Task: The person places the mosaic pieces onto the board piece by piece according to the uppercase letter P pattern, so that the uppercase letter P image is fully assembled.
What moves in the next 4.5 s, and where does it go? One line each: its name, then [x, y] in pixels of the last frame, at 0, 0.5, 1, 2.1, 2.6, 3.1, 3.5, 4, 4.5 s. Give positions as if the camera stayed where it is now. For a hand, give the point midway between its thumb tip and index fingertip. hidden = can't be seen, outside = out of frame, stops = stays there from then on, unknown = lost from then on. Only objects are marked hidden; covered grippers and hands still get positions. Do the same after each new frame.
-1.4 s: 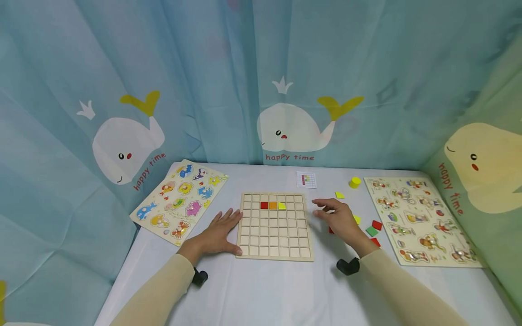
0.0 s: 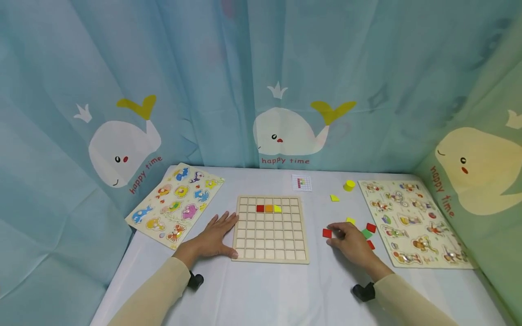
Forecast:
red square mosaic tile: [327, 233] [327, 233] [327, 233] [327, 228] [326, 226] [315, 219] [302, 211] [274, 205] [268, 207]
right hand: [338, 234] [338, 235] [338, 235] [339, 230] [337, 226] [328, 219] [314, 210] [286, 206] [280, 209]

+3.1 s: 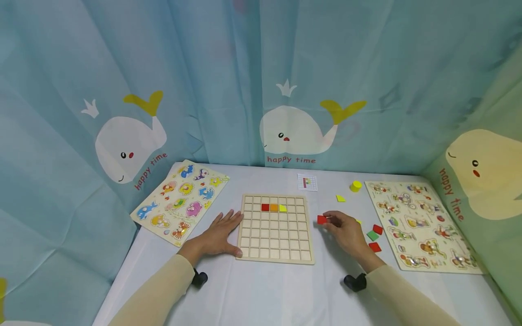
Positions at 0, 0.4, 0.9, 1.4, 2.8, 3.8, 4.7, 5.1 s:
red square mosaic tile: [321, 219] [307, 211] [279, 205] [274, 207] [266, 214] stops
right hand: [334, 220] [320, 210] [291, 206] [285, 208] [277, 214] [276, 216] [276, 215] [284, 211]

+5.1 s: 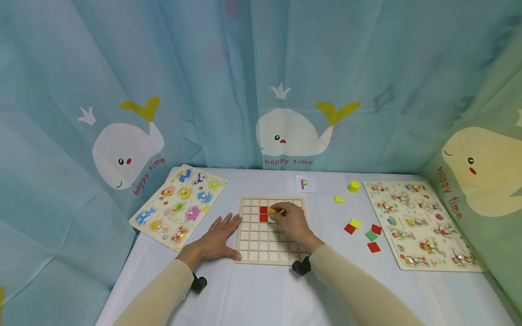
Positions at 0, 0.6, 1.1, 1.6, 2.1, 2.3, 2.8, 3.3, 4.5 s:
red square mosaic tile: [350, 229] [350, 229] [350, 229] [349, 229] [338, 233] [337, 233] [336, 233] [334, 222] [319, 217]
right hand: [282, 213] [343, 219] [366, 231] [362, 233] [351, 235] [351, 235] [347, 234] [345, 224] [331, 217]

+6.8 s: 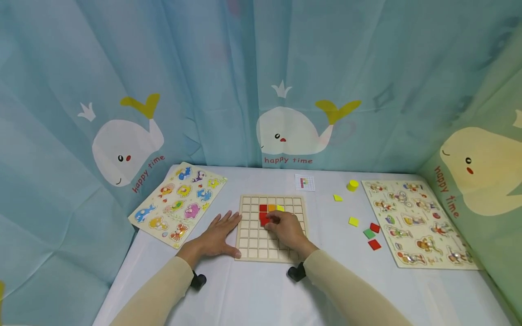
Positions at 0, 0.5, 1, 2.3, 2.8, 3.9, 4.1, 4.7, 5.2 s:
red square mosaic tile: [374, 244] [374, 244] [374, 244] [374, 244] [374, 244] [375, 243] [364, 242] [357, 245] [356, 245]
right hand: [275, 222] [274, 225] [273, 225] [274, 222] [300, 217] [383, 244] [371, 242] [369, 244] [367, 247]

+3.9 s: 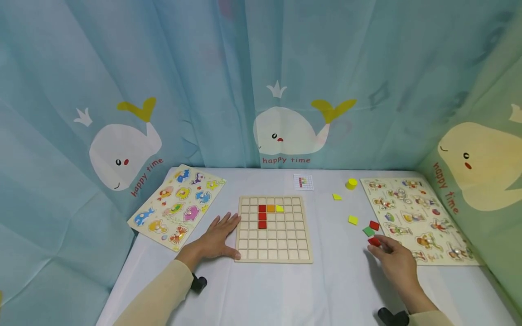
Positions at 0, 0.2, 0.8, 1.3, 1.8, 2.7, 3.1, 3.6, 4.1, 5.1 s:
red square mosaic tile: [374, 241] [364, 240] [356, 244] [356, 243] [354, 244] [355, 230] [346, 225] [333, 219] [318, 214] [287, 213]
right hand: [383, 242] [371, 241] [369, 243] [367, 245] [367, 245] [368, 232] [359, 226] [346, 220] [331, 214] [298, 214]

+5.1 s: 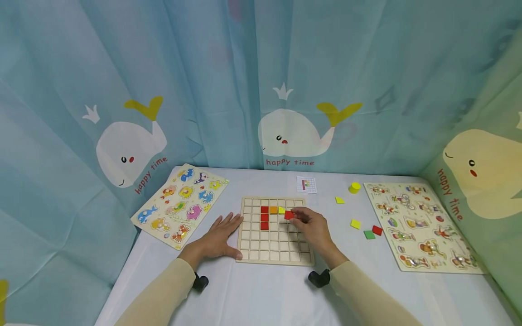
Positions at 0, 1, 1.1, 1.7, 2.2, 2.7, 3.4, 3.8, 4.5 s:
red square mosaic tile: [290, 215] [266, 233] stops
right hand: [301, 216] [278, 234] [277, 235] [276, 236] [276, 235] [276, 235] [314, 220] [364, 221] [390, 228]

